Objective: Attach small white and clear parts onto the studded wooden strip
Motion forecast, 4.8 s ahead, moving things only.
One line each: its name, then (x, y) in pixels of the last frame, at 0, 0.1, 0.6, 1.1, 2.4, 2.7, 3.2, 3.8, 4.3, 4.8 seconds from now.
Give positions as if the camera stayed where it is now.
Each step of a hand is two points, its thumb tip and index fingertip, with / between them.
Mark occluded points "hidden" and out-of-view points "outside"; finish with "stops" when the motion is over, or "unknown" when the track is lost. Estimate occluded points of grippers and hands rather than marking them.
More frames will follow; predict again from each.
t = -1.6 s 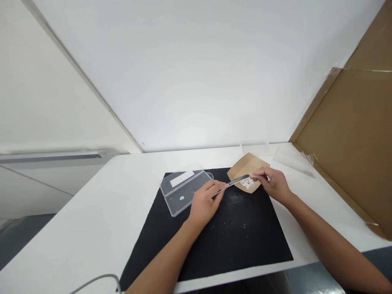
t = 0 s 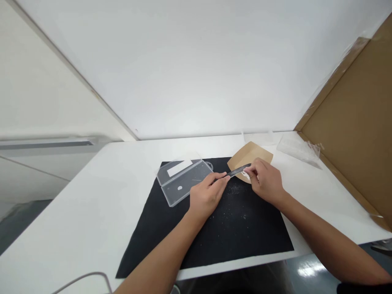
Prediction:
black and white nail file strip: (233, 173) (232, 172) (235, 177) (235, 177) (236, 180) (236, 178) (235, 177) (233, 177) (222, 171) (224, 172)
left hand: (225, 181)/(229, 179) (225, 180)/(228, 176) (235, 184)/(234, 184) (234, 182)/(233, 184) (236, 183)/(235, 185) (235, 183)/(234, 182) (234, 183)/(232, 182) (229, 182)/(228, 181) (220, 177)/(220, 175) (221, 177)/(221, 176)
right hand: (248, 167)/(253, 173) (251, 167)/(255, 172) (245, 169)/(249, 174) (244, 167)/(248, 174) (245, 166)/(250, 172) (247, 168)/(251, 174) (245, 171)/(249, 176) (250, 169)/(252, 173) (264, 159)/(265, 163) (261, 162)/(262, 165)

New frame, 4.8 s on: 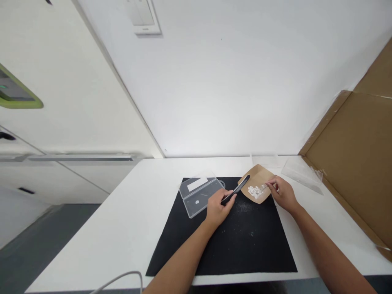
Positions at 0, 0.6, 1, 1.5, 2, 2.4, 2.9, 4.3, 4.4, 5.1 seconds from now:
black and white nail file strip: (236, 190) (240, 192) (240, 194) (241, 194) (241, 195) (242, 196) (243, 197) (245, 195) (245, 196) (240, 194)
brown paper tray of small white parts: (257, 184) (257, 183) (257, 183) (257, 184) (257, 184) (257, 184) (257, 184) (257, 184) (257, 184) (247, 203)
left hand: (234, 195)/(233, 194) (236, 198)/(236, 196) (237, 198)/(236, 196) (237, 199)/(236, 197) (237, 200)/(236, 198) (237, 201)/(237, 199) (238, 202)/(238, 200) (240, 203)/(243, 195) (240, 203)/(242, 196) (238, 201)/(238, 192)
right hand: (267, 183)/(268, 186) (267, 183)/(268, 186) (270, 180)/(272, 183) (268, 182)/(270, 185) (269, 181)/(272, 184) (269, 181)/(272, 184) (269, 180)/(271, 184) (273, 179)/(275, 181) (273, 179)/(275, 182) (262, 188)/(266, 191)

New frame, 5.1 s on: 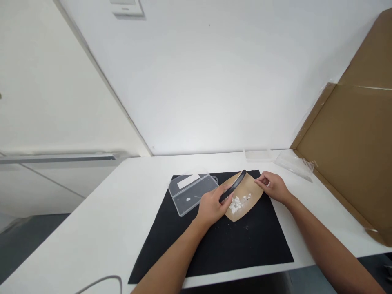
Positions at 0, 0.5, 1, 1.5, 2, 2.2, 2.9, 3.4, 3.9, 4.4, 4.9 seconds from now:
black and white nail file strip: (233, 187) (233, 186) (238, 192) stops
left hand: (231, 194)/(231, 186) (230, 194)/(230, 185) (235, 199)/(236, 191) (235, 199)/(236, 191) (236, 199)/(236, 192) (236, 199)/(237, 192) (236, 199)/(236, 191) (235, 198)/(236, 191) stops
right hand: (256, 181)/(260, 184) (258, 178)/(260, 183) (255, 178)/(256, 183) (247, 185)/(250, 190) (248, 184)/(252, 189) (252, 180)/(256, 186) (248, 186)/(252, 190) (246, 186)/(251, 191) (243, 192)/(250, 197) stops

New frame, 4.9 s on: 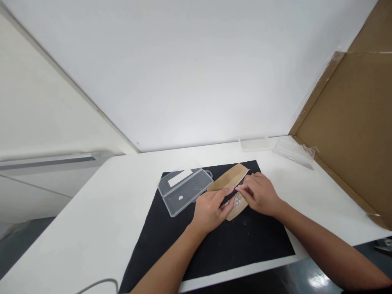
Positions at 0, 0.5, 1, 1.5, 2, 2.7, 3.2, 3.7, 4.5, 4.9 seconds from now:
left hand: (233, 197)/(233, 190) (233, 197)/(234, 190) (233, 197)/(234, 191) (233, 197)/(233, 190) (231, 197)/(232, 190) (232, 196)/(233, 190) (231, 196)/(232, 189) (228, 195)/(230, 191) (228, 194)/(226, 194) (228, 193)/(225, 194)
right hand: (240, 187)/(247, 193) (246, 179)/(253, 185) (247, 176)/(255, 183) (248, 176)/(255, 181) (241, 184)/(247, 189) (242, 182)/(248, 189) (241, 183)/(247, 190) (237, 188)/(243, 194) stops

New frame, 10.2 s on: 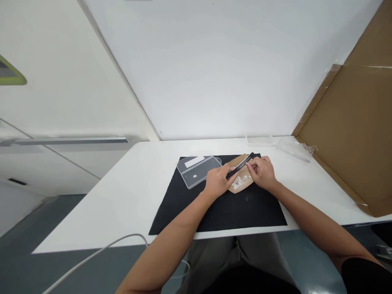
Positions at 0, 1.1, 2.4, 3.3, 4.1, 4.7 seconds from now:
right hand: (247, 164)/(252, 169) (244, 167)/(249, 170) (254, 159)/(259, 165) (262, 156)/(265, 161) (257, 159)/(260, 163) (258, 159)/(260, 163)

